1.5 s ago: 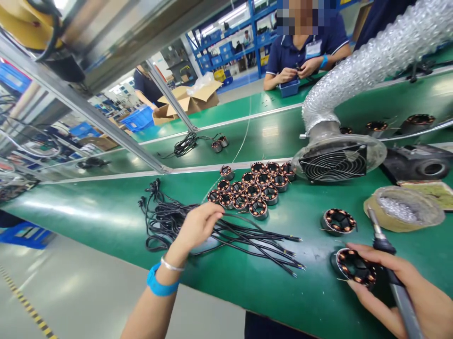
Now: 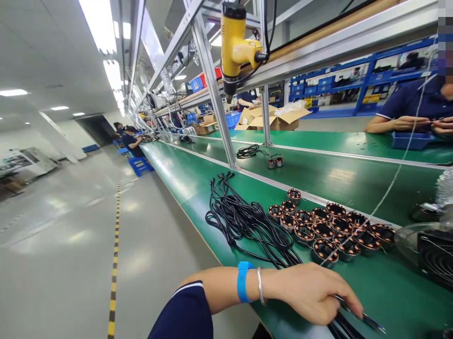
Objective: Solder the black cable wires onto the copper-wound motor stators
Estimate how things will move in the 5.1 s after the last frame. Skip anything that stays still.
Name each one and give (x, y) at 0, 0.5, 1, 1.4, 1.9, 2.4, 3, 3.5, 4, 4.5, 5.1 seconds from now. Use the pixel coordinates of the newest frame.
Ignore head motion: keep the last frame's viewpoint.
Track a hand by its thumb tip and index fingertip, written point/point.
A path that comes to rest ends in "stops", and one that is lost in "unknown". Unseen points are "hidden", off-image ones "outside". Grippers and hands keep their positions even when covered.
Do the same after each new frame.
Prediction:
black power cable: (340, 301) outside outside outside outside outside outside outside outside outside outside
left hand: (340, 306)/(365, 323) outside outside outside (433, 328)/(405, 335) unknown

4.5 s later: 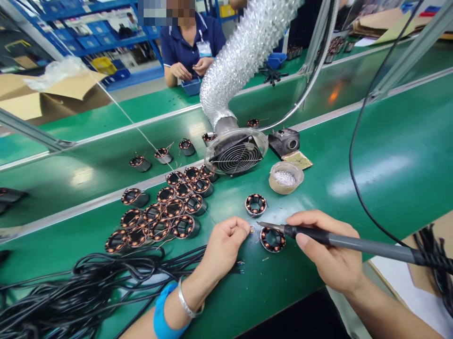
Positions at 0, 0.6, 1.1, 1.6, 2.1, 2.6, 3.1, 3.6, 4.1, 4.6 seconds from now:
soldering iron: (336, 240) (334, 260) (334, 271) (336, 272) (330, 271) (336, 271) (332, 270) (334, 268) stops
right hand: (299, 231)/(290, 226) (295, 246)/(282, 240) (302, 254)/(284, 247) (302, 254)/(285, 247) (296, 254)/(281, 247) (303, 253)/(287, 246) (301, 254)/(284, 247) (302, 253)/(286, 246) (303, 254)/(288, 245) (303, 251)/(288, 239)

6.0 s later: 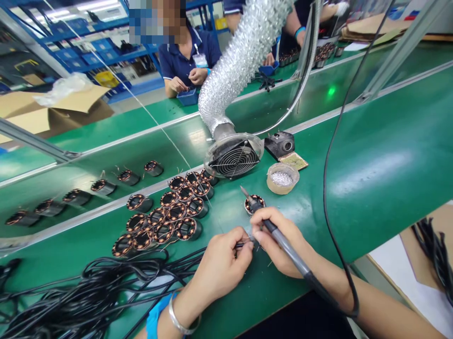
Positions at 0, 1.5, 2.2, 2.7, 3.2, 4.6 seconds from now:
soldering iron: (282, 241) (284, 248) (334, 240) (330, 244) (321, 283) (326, 278)
black power cable: (244, 243) (250, 239) (251, 233) stops
left hand: (251, 243)/(248, 254) (254, 233)/(247, 245) (252, 228)/(248, 239) stops
right hand: (258, 233)/(252, 227) (266, 233)/(259, 234) (299, 234)/(291, 227) (295, 238)/(286, 233) (295, 263)/(279, 257) (297, 261)/(280, 254)

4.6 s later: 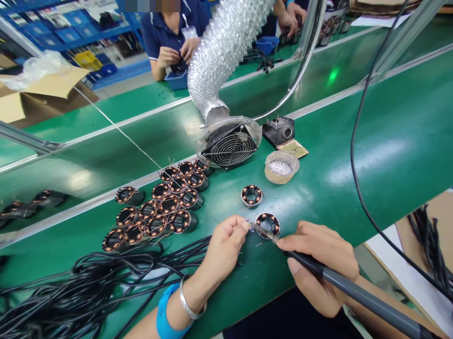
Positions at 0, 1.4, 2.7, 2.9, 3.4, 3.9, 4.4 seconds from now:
soldering iron: (327, 274) (336, 266) (291, 252) (291, 243) (326, 257) (348, 258) (345, 280)
left hand: (251, 219)/(245, 233) (251, 220)/(246, 233) (254, 225)/(248, 239) (254, 225)/(248, 238) (256, 226)/(250, 241) stops
right hand: (296, 255)/(278, 249) (299, 250)/(286, 236) (267, 242)/(262, 235) (268, 227)/(262, 226) (293, 240)/(282, 223) (309, 248)/(298, 241) (308, 264)/(292, 255)

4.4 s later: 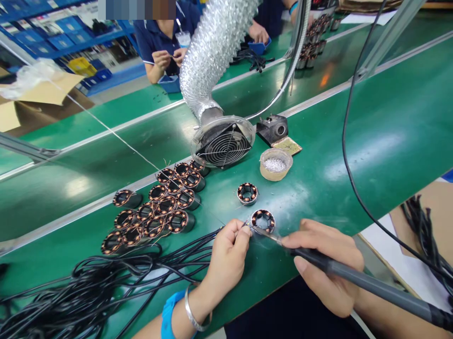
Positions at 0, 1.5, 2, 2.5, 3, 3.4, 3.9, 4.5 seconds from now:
soldering iron: (334, 267) (283, 231) (280, 228) (271, 223) (282, 226) (276, 202) (274, 213) (271, 213)
copper-wound motor stator: (263, 222) (260, 225) (259, 225) (257, 226) (261, 224) (273, 254) stops
copper-wound motor stator: (247, 193) (247, 193) (247, 193) (247, 193) (247, 193) (252, 197) (256, 210) (256, 212)
black power cable: (245, 224) (240, 226) (243, 222) (238, 223) (238, 254) (244, 287) stops
left hand: (251, 224)/(246, 240) (251, 224)/(248, 235) (242, 219)/(244, 228) (244, 220)/(249, 227) (224, 210)/(234, 215) (241, 196)/(245, 196) (242, 215)/(239, 226) (245, 223)/(240, 234)
right hand: (300, 255)/(284, 246) (260, 222)/(252, 218) (257, 219)/(250, 214) (254, 217)/(244, 213) (260, 227)/(254, 213) (259, 208)/(253, 192) (253, 227)/(251, 203) (250, 230)/(249, 205)

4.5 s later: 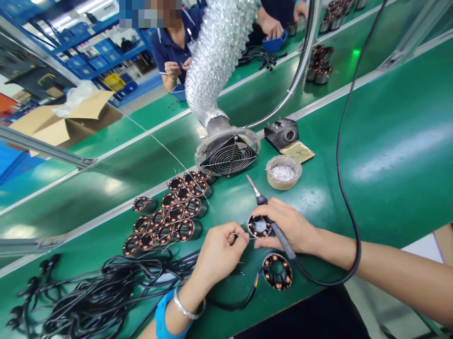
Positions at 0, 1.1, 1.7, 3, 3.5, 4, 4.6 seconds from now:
soldering iron: (276, 229) (275, 231) (282, 231) (283, 225) (269, 239) (268, 233) (257, 235)
black power cable: hidden hidden (150, 267) (234, 234) (231, 241) (232, 230) (232, 227)
left hand: (249, 236)/(244, 247) (260, 244)/(254, 255) (140, 279)/(154, 259) (235, 245)/(229, 252) (226, 228)/(236, 239) (228, 226)/(234, 236) (230, 222)/(233, 236)
right hand: (254, 246)/(253, 218) (257, 243)/(255, 221) (262, 239)/(257, 218) (259, 238)/(254, 211) (245, 238)/(233, 233) (240, 231)/(236, 221) (238, 230)/(231, 216)

